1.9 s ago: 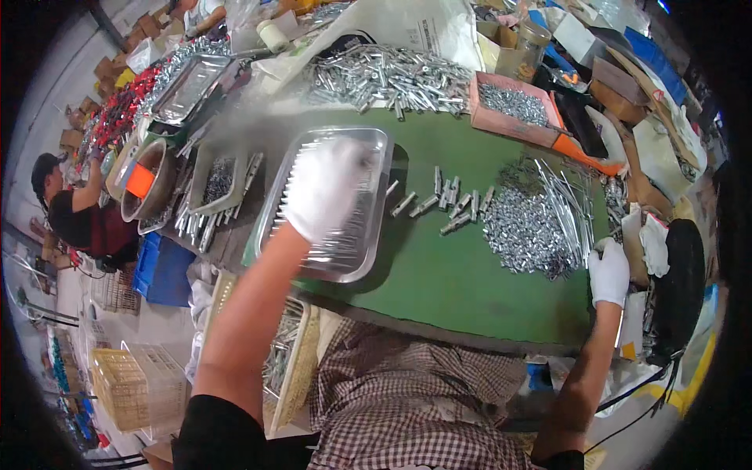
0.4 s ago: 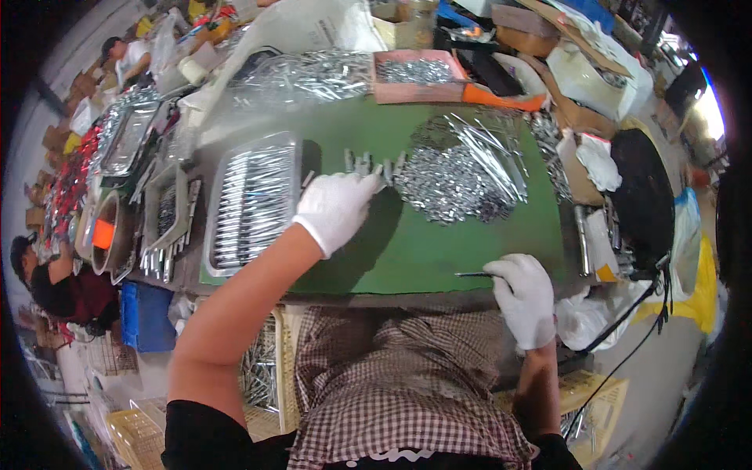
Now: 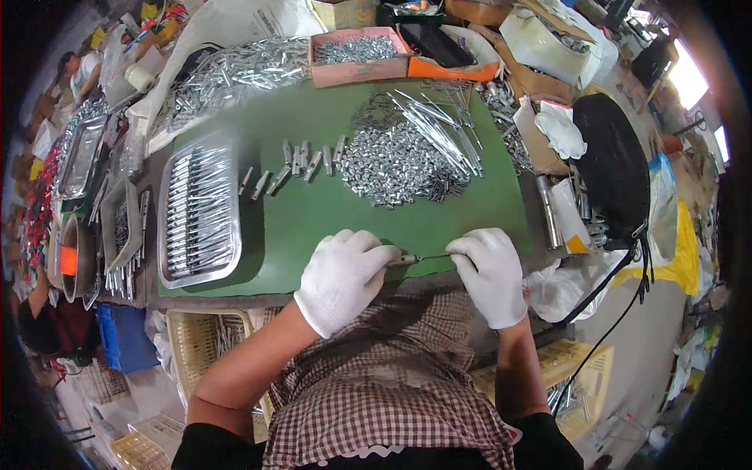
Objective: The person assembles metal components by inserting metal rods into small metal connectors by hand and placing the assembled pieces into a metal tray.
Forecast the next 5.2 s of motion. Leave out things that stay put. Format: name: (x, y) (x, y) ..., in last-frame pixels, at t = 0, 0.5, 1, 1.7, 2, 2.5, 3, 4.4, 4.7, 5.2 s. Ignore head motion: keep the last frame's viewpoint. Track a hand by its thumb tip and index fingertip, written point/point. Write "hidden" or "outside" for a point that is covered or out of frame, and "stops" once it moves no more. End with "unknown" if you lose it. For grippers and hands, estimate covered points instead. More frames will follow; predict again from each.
small metal hammer: (549, 213) (549, 213) (549, 213) (549, 213) (549, 213) (549, 213) hidden (528, 195) (533, 199) (540, 206)
thin metal rod: (439, 256) (435, 250) (438, 241) hidden hidden hidden (438, 243) (437, 250) (348, 263) (224, 259)
cylindrical metal connector: (403, 260) (405, 255) (408, 252) (408, 253) (405, 253) (406, 254) (404, 252) hidden (316, 259) (195, 268)
left hand: (381, 269)/(391, 255) (390, 264)/(393, 251) (392, 263)/(398, 251) (394, 262)/(397, 250) (392, 262)/(395, 249) (389, 263)/(395, 251) (386, 262)/(391, 251) (406, 262)/(409, 249) (304, 268)/(302, 256) (183, 272)/(185, 263)
right hand: (459, 255)/(457, 249) (455, 250)/(453, 245) (456, 221)/(454, 214) (421, 251)/(424, 246) (419, 257)/(419, 248) (427, 251)/(425, 244) (515, 221)/(531, 190) (522, 202)/(533, 180) (489, 135)/(498, 131) (506, 132)/(505, 127)

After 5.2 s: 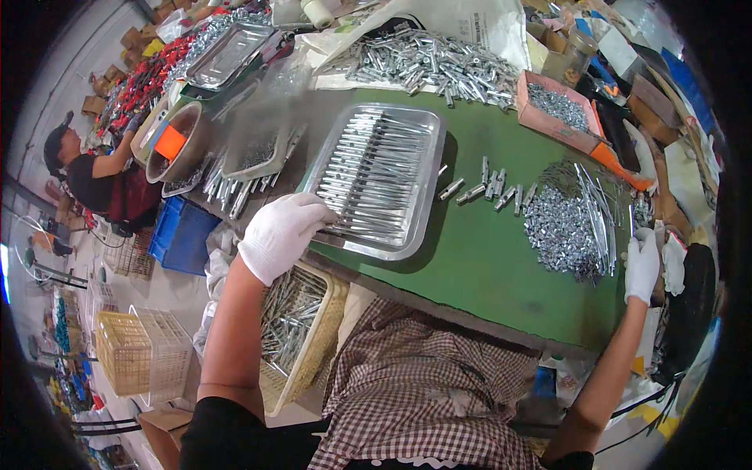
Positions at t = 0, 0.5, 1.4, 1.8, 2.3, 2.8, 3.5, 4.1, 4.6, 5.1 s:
small metal hammer: (634, 319) (635, 328) (635, 328) (635, 328) (635, 328) (635, 328) (635, 328) (541, 334) (631, 306) (633, 314)
thin metal rod: hidden (586, 286) (557, 319) (555, 319) (560, 315) (558, 316) (563, 315) (567, 314) (558, 321) (374, 222)
cylindrical metal connector: (470, 194) (470, 194) (537, 315) (535, 314) (536, 313) (536, 314) (534, 313) (535, 312) (474, 287) (401, 255)
left hand: (322, 226)/(326, 218) (368, 197)/(378, 191) (520, 314)/(529, 310) (519, 316)/(526, 311) (521, 314)/(525, 312) (521, 316)/(527, 312) (519, 317)/(524, 308) (520, 316)/(527, 309) (528, 321)/(534, 316) (344, 220)/(344, 209)
right hand: (634, 240)/(634, 235) (594, 307)/(593, 290) (568, 325)/(568, 321) (566, 324)/(567, 318) (589, 286)/(593, 285) (574, 310)/(580, 298) (546, 329)/(549, 315) (532, 365)/(556, 331) (623, 308)/(638, 290) (614, 218)/(619, 217)

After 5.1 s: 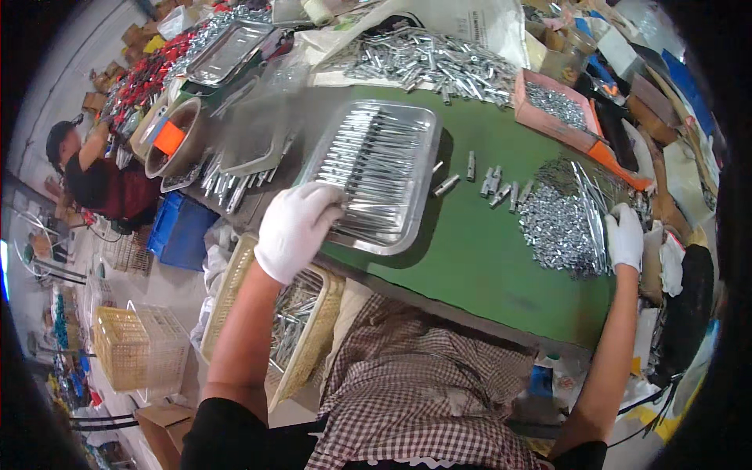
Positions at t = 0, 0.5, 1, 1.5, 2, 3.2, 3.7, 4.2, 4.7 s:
small metal hammer: (629, 314) (630, 322) (632, 330) (632, 330) (632, 330) (632, 330) (632, 330) (631, 326) (554, 330)
cylindrical metal connector: (391, 248) (321, 216) hidden hidden hidden hidden hidden hidden hidden
cylindrical metal connector: (445, 186) (445, 186) (493, 247) (531, 307) stops
left hand: (337, 213)/(337, 202) (313, 211)/(324, 206) (439, 180)/(443, 174) (522, 310)/(530, 300) stops
right hand: (611, 217)/(616, 216) (636, 256)/(636, 252) (571, 322)/(573, 316) (558, 327)/(561, 321) (560, 322)/(561, 317) (581, 280)/(586, 278) (542, 316)/(549, 309) (616, 340)/(642, 320) (543, 357)/(584, 327)

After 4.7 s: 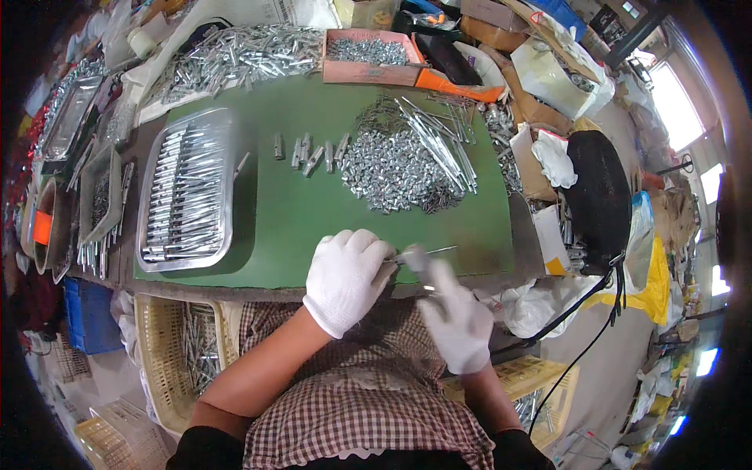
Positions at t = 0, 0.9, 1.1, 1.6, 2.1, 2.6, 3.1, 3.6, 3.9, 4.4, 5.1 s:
small metal hammer: (424, 273) hidden hidden (532, 240) stops
thin metal rod: (432, 251) (249, 218) (197, 226) hidden hidden hidden hidden hidden hidden hidden hidden
thin metal rod: hidden hidden hidden (438, 157) (429, 239) (420, 245) (422, 247) (416, 259) (416, 260) (412, 260) (420, 254)
cylindrical metal connector: (394, 260) (200, 237) (169, 232) hidden hidden hidden hidden hidden hidden hidden hidden
cylindrical metal connector: (241, 164) (241, 164) (241, 164) (241, 164) (250, 172) (257, 178) (264, 183) (386, 257) (393, 262) (392, 264) (397, 260)
left hand: (386, 267)/(385, 256) (213, 236)/(209, 224) (167, 235)/(168, 225) (168, 237)/(162, 234) (263, 161)/(270, 151) (252, 170)/(247, 161) (257, 188)/(256, 174) (385, 266)/(386, 254) stops
right hand: (431, 303)/(460, 256) (487, 123)/(482, 122) (478, 120)/(472, 114) (462, 180)/(455, 168) (439, 250)/(437, 238) (430, 253)/(431, 243) (430, 253)/(431, 244) (431, 264)/(429, 256) (430, 263)/(428, 256) (422, 259)/(420, 255) (430, 238)/(433, 229)

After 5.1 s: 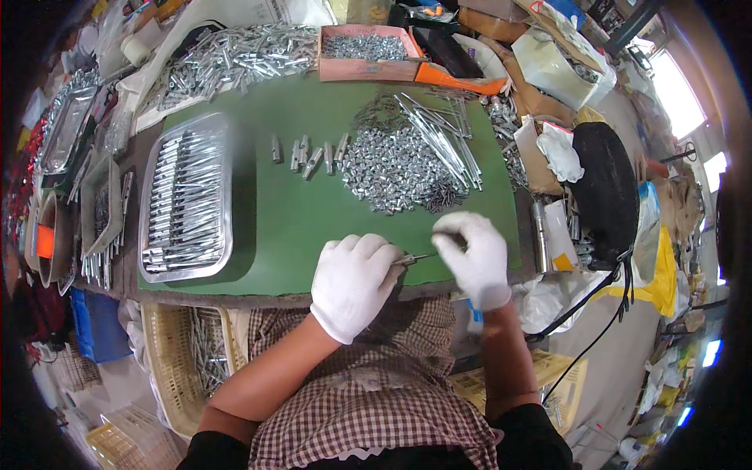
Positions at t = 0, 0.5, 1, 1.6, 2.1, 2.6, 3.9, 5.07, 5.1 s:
small metal hammer: (541, 235) (541, 235) (528, 232) (516, 239) hidden hidden (541, 226) stops
thin metal rod: (428, 255) (432, 253) (437, 252) (441, 251) (377, 260) (194, 236) hidden hidden hidden
cylindrical metal connector: (404, 261) (398, 256) (405, 259) (410, 259) (273, 252) (168, 241) hidden hidden hidden
cylindrical metal connector: (276, 148) (276, 148) (276, 148) (276, 148) (276, 148) (276, 148) (405, 266) stops
left hand: (393, 269)/(393, 259) (394, 269)/(393, 258) (393, 266)/(394, 257) (402, 270)/(407, 252) (333, 252)/(330, 241) (165, 244)/(165, 238) (390, 278)/(394, 266) stops
right hand: (438, 238)/(441, 229) (417, 273)/(405, 255) (516, 250)/(542, 217) (501, 256)/(527, 226) (494, 163)/(498, 156) (497, 160)/(502, 156) (444, 269)/(440, 262) (466, 206)/(464, 201) (465, 205)/(462, 201)

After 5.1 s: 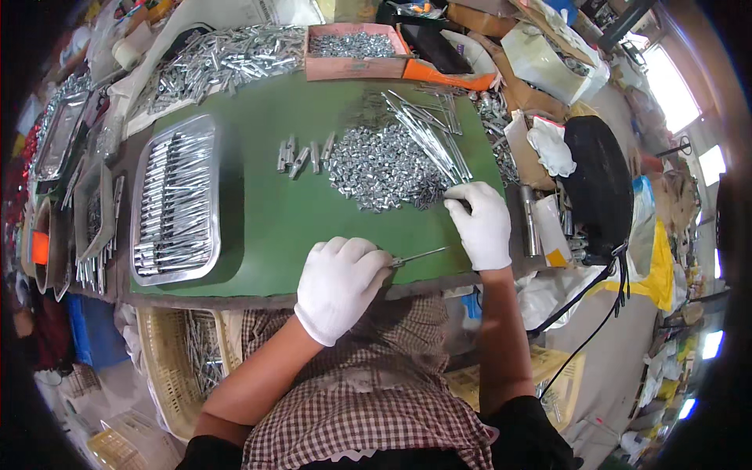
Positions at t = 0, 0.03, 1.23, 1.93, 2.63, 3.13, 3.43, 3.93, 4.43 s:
small metal hammer: (530, 220) (530, 220) (530, 220) (530, 220) (497, 230) (472, 255) (518, 215) (526, 226) (526, 226)
white cloth with red edge: (551, 146) (551, 146) (551, 146) (551, 146) (551, 146) (551, 146) (551, 146) (522, 131) (293, 267)
thin metal rod: (423, 254) (423, 254) hidden hidden (422, 254) (431, 252) (418, 260) (179, 223) hidden
cylindrical metal connector: (395, 263) (394, 262) (387, 261) (390, 262) (392, 263) (399, 261) (295, 251) (147, 230) hidden
left hand: (379, 271)/(384, 262) (380, 271)/(385, 263) (377, 272)/(378, 262) (375, 271)/(378, 260) (376, 270)/(379, 262) (386, 272)/(390, 258) (381, 269)/(383, 265) (148, 227)/(149, 218) (156, 224)/(151, 217)
right hand: (453, 202)/(450, 197) (452, 201)/(449, 197) (403, 259)/(403, 254) (402, 268)/(407, 267) (486, 251)/(516, 212) (462, 277)/(488, 235) (528, 197)/(541, 179) (537, 147)/(545, 136) (314, 290)/(291, 270)

